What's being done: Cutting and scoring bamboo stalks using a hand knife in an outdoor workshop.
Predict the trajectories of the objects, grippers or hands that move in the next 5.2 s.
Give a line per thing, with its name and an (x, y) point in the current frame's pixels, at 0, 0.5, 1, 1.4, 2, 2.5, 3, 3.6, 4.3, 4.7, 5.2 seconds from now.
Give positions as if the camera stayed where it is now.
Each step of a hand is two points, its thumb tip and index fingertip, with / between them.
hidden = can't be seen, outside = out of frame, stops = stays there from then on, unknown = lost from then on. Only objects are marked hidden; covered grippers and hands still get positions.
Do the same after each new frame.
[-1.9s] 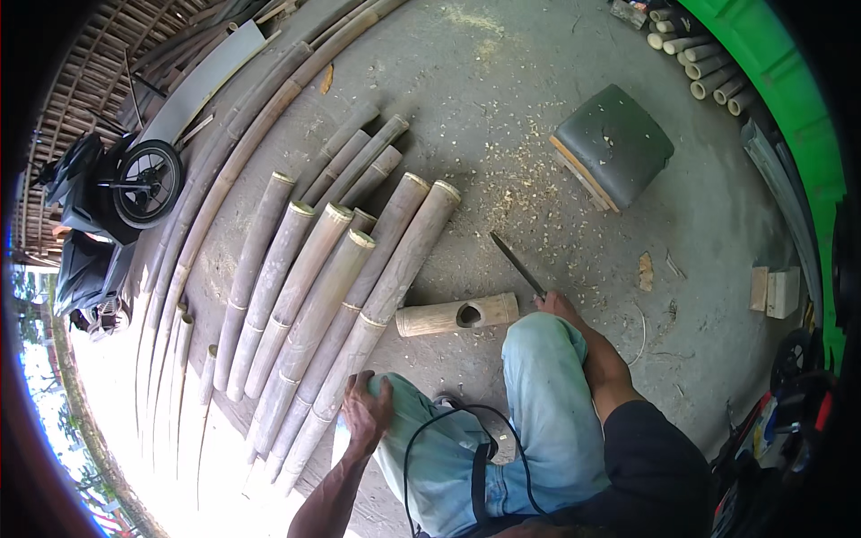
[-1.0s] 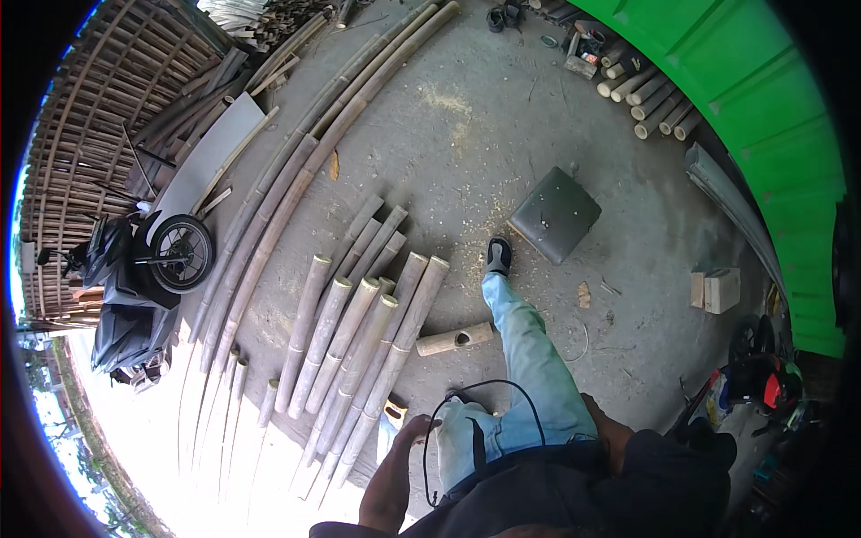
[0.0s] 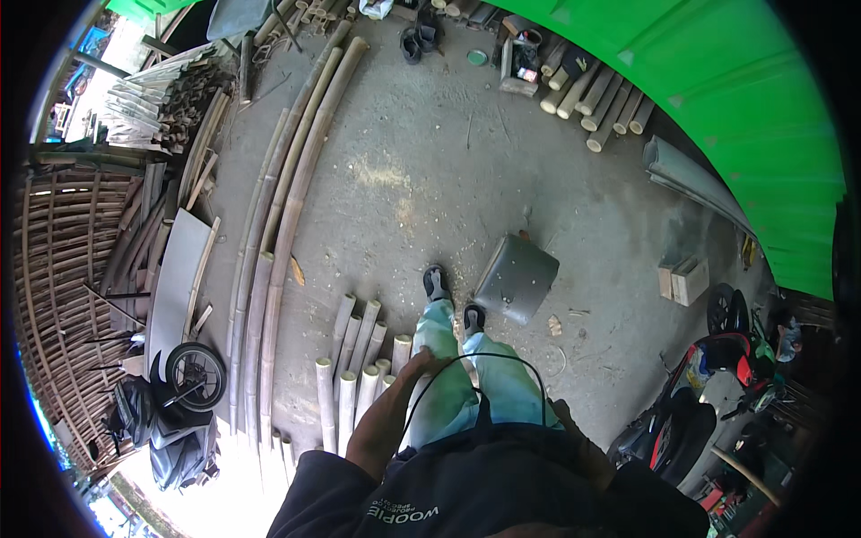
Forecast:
rectangular wooden block: hidden hidden hidden (494, 44) (494, 44) (494, 44) (486, 62) (475, 24) (471, 104) (473, 199) (448, 227)
left hand: (450, 357)/(424, 347) (412, 266)/(401, 271) (370, 241)/(359, 247) (377, 104)/(369, 106) (479, 51)/(475, 42) (507, 40)/(501, 38) (486, 54)/(483, 46) (466, 40)/(455, 41) (464, 94)/(473, 90) (470, 184)/(498, 188) (459, 233)/(483, 232)
right hand: (544, 391)/(548, 403) (523, 338)/(527, 353) (502, 285)/(508, 303) (490, 208)/(490, 225) (362, 210)/(353, 224) (326, 179)/(315, 190) (318, 169)/(307, 180) (326, 131)/(315, 140) (324, 139)/(315, 143) (326, 124)/(324, 125) (360, 115)/(355, 114)

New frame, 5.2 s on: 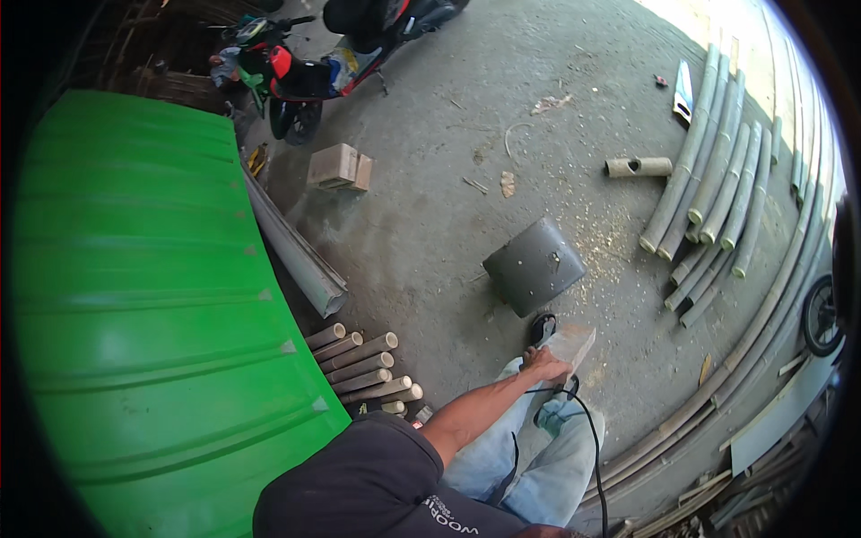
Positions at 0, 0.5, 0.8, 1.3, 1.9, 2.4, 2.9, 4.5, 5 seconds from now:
long knife with black handle: hidden hidden hidden (550, 457) (593, 421) (592, 434) (618, 433) (640, 414) (635, 410)
rectangular wooden block: (566, 351) (567, 308) (611, 301) (622, 301) stops
short gray-green bamboo stalk: (706, 299) (706, 299) (706, 299) (706, 299) (706, 299) (706, 299) (706, 299) (672, 325) (661, 323)
left hand: (567, 370)/(543, 349) (576, 332)/(565, 301) (594, 303)/(616, 274) (560, 305)/(557, 286) (626, 284)/(626, 267) (655, 275)/(656, 263) (687, 268)/(689, 269) (631, 363)/(640, 371) (674, 328)/(670, 313)
right hand: (567, 485)/(570, 486) (525, 494)/(525, 498) (512, 492)/(509, 498) (530, 470)/(526, 479) (578, 439)/(567, 449) (566, 450)/(565, 457) (598, 435)/(591, 442) (627, 407)/(623, 405) (622, 404)/(616, 403)

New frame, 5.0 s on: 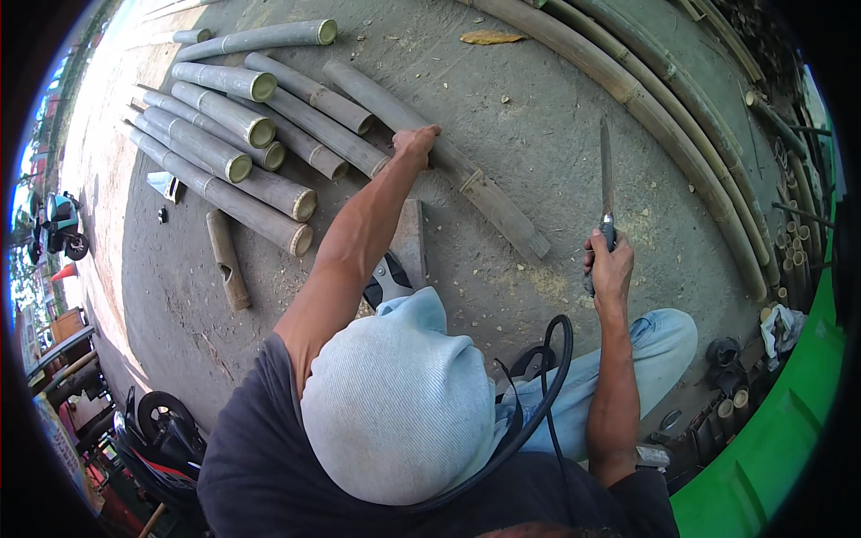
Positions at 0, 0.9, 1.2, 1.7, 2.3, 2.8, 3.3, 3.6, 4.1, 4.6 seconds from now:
long knife with black handle: (607, 188) (542, 185) (532, 181) (368, 151) (420, 170) (446, 149) (403, 137) (421, 141) (411, 150) (460, 153)
short gray-green bamboo stalk: (437, 151) (312, 87) (309, 112) (265, 132) (275, 185) (280, 197) (270, 211) (276, 219) (271, 235) (284, 249)
left hand: (439, 124)/(419, 136) (217, 40)/(228, 24) (167, 54)/(176, 51) (97, 165)/(108, 149) (130, 238)/(145, 232) (135, 264)/(145, 239) (135, 288)/(133, 252) (143, 303)/(132, 263) (156, 333)/(128, 288) (179, 357)/(137, 306)
right hand: (597, 228)/(595, 237) (538, 237)/(540, 240) (538, 232)/(535, 240) (418, 222)/(434, 207) (449, 226)/(460, 220) (451, 206)/(463, 200) (447, 190)/(458, 183) (456, 190)/(466, 183) (457, 197)/(468, 193) (480, 194)/(492, 191)

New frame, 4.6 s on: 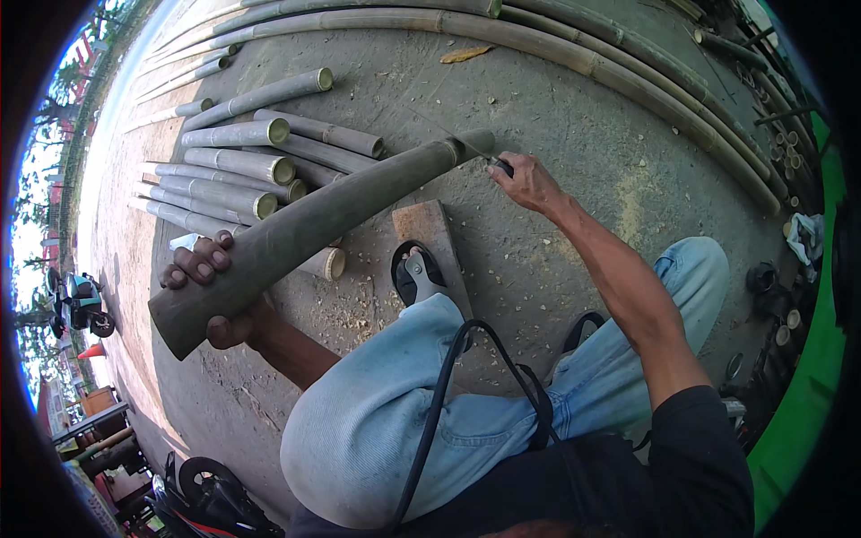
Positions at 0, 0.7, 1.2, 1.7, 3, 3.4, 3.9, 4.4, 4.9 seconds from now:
long knife with black handle: (460, 141) (422, 150) (472, 149) (423, 150) (447, 155) (444, 143) (405, 161) (409, 162) (413, 162)
short gray-green bamboo stalk: (323, 217) (301, 204) (323, 218) (310, 221) (309, 221) (317, 213) (309, 230) stops
left hand: (215, 329)/(174, 279) (205, 255)/(193, 221) (244, 301)/(212, 250) (232, 291)/(206, 249) (222, 272)/(214, 248) (209, 265)/(217, 244) (224, 283)/(213, 254) (233, 293)/(213, 257) (239, 303)/(213, 262)
right hand: (486, 171)/(496, 169) (476, 197)/(489, 191) (475, 189)/(486, 180) (471, 205)/(481, 194) (472, 208)/(483, 200) (463, 204)/(474, 189) (467, 202)/(474, 188) stops

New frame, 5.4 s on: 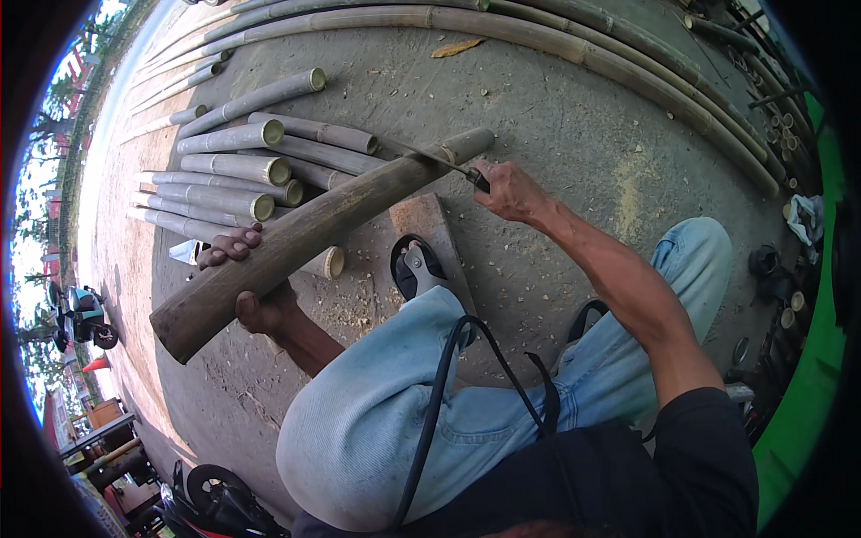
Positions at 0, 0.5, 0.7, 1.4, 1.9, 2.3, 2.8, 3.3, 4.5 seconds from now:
long knife with black handle: (428, 157) (441, 145) (490, 151) (465, 148) (427, 154) (436, 150) (488, 157) (500, 85) (435, 184)
short gray-green bamboo stalk: (323, 221) (328, 225) (338, 227) (325, 192) (335, 210) (332, 212) (356, 240) (393, 209) (230, 234)
left hand: (248, 301)/(217, 252) (265, 316)/(229, 259) (273, 328)/(233, 266) (234, 244)/(228, 205) (250, 229)/(254, 216) (254, 234)/(258, 215) (284, 277)/(288, 275) (347, 279)/(345, 294) (192, 212)/(182, 235)
right hand: (478, 188)/(487, 177) (495, 183)/(500, 172) (508, 179)/(515, 171) (514, 185)/(523, 182) (472, 204)/(481, 192) (481, 203)/(490, 191) (520, 183)/(532, 174) (506, 139)/(514, 152) (473, 234)/(483, 228)

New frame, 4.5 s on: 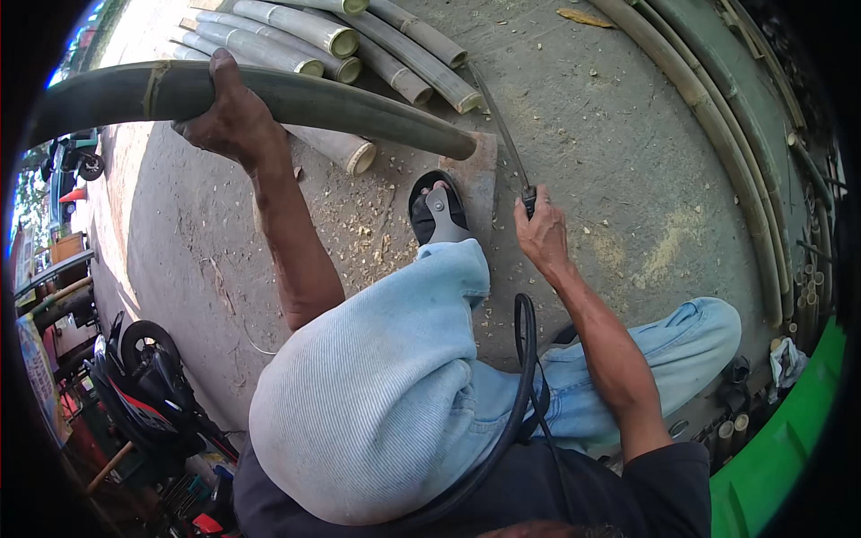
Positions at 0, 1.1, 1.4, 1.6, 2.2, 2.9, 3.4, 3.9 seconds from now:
long knife with black handle: (504, 134) (493, 160) (480, 152) (491, 162) (472, 147) (489, 165) (493, 169) (482, 156)
short gray-green bamboo stalk: (262, 94) (300, 130) (295, 136) (295, 131) (293, 144) (300, 140) (300, 146) (305, 147)
left hand: (228, 54)/(203, 79) (248, 99)/(229, 115) (245, 100)/(230, 106) (240, 102)/(232, 112) (229, 113)/(222, 123) (233, 104)/(225, 116) (228, 120)/(234, 118) (238, 114)/(239, 126)
right hand: (519, 202)/(530, 201) (507, 205)/(517, 201) (502, 199)/(514, 195) (510, 214)/(521, 213) (496, 209)/(509, 204) (507, 214)/(517, 208) (507, 211)/(519, 207) (501, 210)/(515, 204)

